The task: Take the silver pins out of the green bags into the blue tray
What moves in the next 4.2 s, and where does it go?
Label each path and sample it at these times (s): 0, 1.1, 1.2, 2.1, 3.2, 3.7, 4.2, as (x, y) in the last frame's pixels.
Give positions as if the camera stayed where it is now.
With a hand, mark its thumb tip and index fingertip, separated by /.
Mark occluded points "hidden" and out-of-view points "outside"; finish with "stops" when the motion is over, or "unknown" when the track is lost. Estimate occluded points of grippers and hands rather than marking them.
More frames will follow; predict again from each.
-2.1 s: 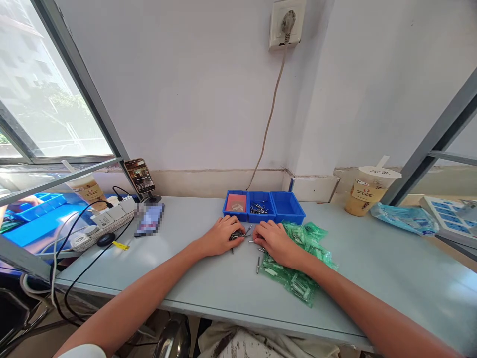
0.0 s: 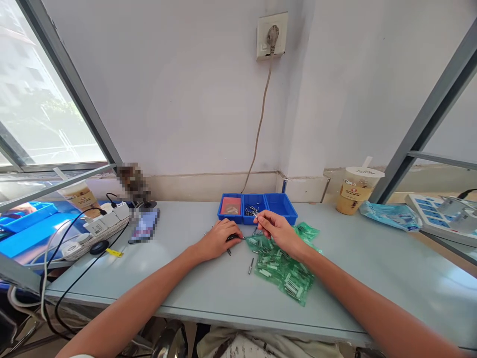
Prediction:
silver pin: (256, 218) (257, 213) (256, 213) (246, 234) hidden hidden hidden
left hand: (242, 240)/(242, 240) (242, 240)/(243, 238) (242, 240)/(243, 239) (240, 239)/(243, 238) (242, 249)/(244, 235) (242, 246)/(245, 232) (244, 252)/(245, 231)
right hand: (257, 216)/(256, 223) (259, 215)/(257, 221) (259, 216)/(258, 219) (250, 241)/(249, 235) (257, 240)/(265, 244) (258, 231)/(260, 238) (262, 218)/(262, 224)

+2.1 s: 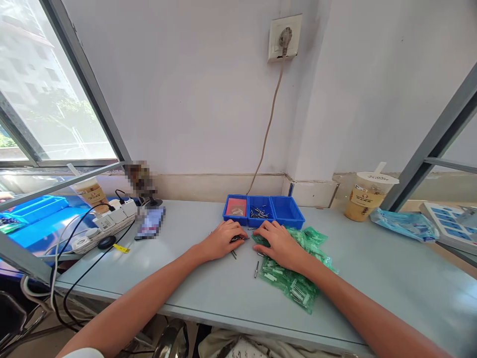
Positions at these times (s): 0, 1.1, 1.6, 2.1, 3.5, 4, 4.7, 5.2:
left hand: (245, 240)/(248, 240) (247, 251)/(249, 236) (247, 248)/(250, 233) (249, 254)/(250, 233) (247, 259)/(245, 234) (247, 254)/(245, 235) (246, 247)/(242, 236) (246, 246)/(241, 238)
right hand: (255, 243)/(254, 236) (262, 242)/(270, 247) (263, 233)/(265, 240) (268, 220)/(268, 226) (265, 218)/(270, 221) (266, 217)/(264, 222) (260, 223)/(262, 228) (265, 218)/(264, 224)

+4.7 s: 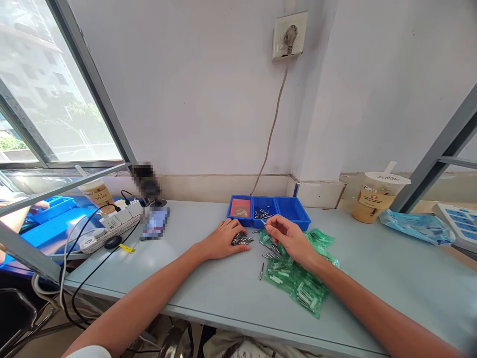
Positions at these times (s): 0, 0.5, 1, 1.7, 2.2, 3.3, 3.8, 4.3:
silver pin: (265, 223) (269, 217) (268, 220) (255, 232) hidden hidden hidden hidden
right hand: (265, 224)/(268, 229) (271, 220)/(269, 226) (267, 223)/(272, 231) (261, 241)/(256, 230) (267, 235)/(261, 231) (266, 234)/(268, 238) (265, 238)/(270, 240) (266, 238)/(272, 242)

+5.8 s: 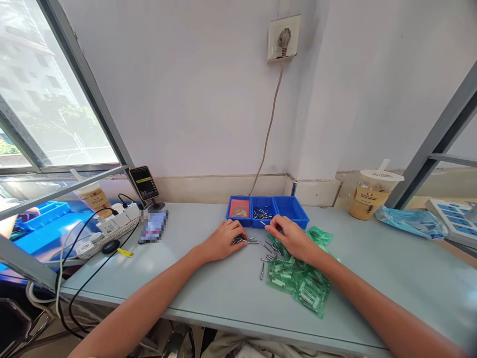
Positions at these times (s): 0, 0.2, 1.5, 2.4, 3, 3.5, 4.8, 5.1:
silver pin: (263, 224) (261, 225) (271, 222) stops
right hand: (266, 225)/(275, 233) (266, 225)/(274, 233) (272, 223)/(273, 225) (272, 223)/(270, 227) (269, 227)/(272, 229) (272, 225)/(268, 229) (275, 218)/(279, 232) (273, 219)/(278, 230)

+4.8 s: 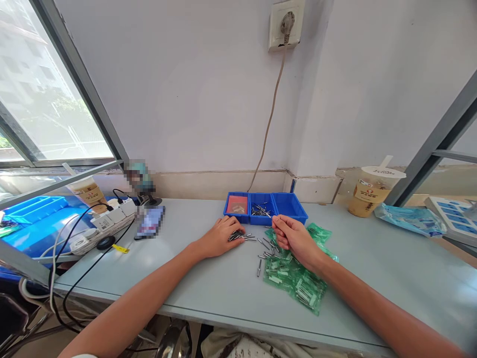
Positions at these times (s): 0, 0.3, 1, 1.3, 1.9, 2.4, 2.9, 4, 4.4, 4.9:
right hand: (273, 215)/(276, 229) (271, 216)/(276, 227) (273, 213)/(270, 215) (271, 228)/(266, 230) (272, 231)/(266, 231) (270, 231)/(267, 235) (268, 222)/(268, 222) (267, 223)/(267, 222) (267, 223)/(269, 224) (269, 220)/(271, 225)

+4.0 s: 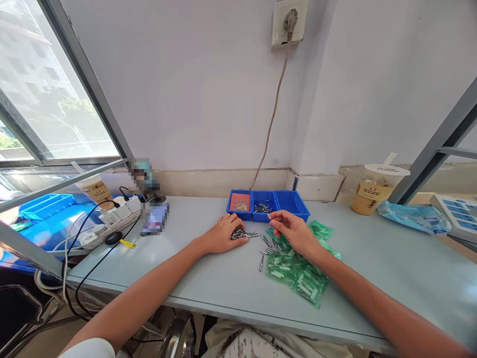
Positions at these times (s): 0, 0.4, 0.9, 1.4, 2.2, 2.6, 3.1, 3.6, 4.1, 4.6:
left hand: (249, 241)/(244, 232) (249, 240)/(244, 233) (249, 239)/(245, 235) (249, 237)/(245, 235) (253, 247)/(249, 234) (253, 247)/(251, 234) (252, 241)/(247, 236) (252, 241)/(248, 236) (251, 242)/(255, 234) (253, 245)/(259, 230)
right hand: (270, 220)/(269, 219) (269, 219)/(271, 221) (272, 216)/(273, 222) (273, 215)/(274, 222) (272, 215)/(274, 222) (273, 213)/(274, 221) (275, 213)/(273, 222) (269, 219)/(276, 222) (274, 213)/(274, 222) (276, 213)/(275, 217)

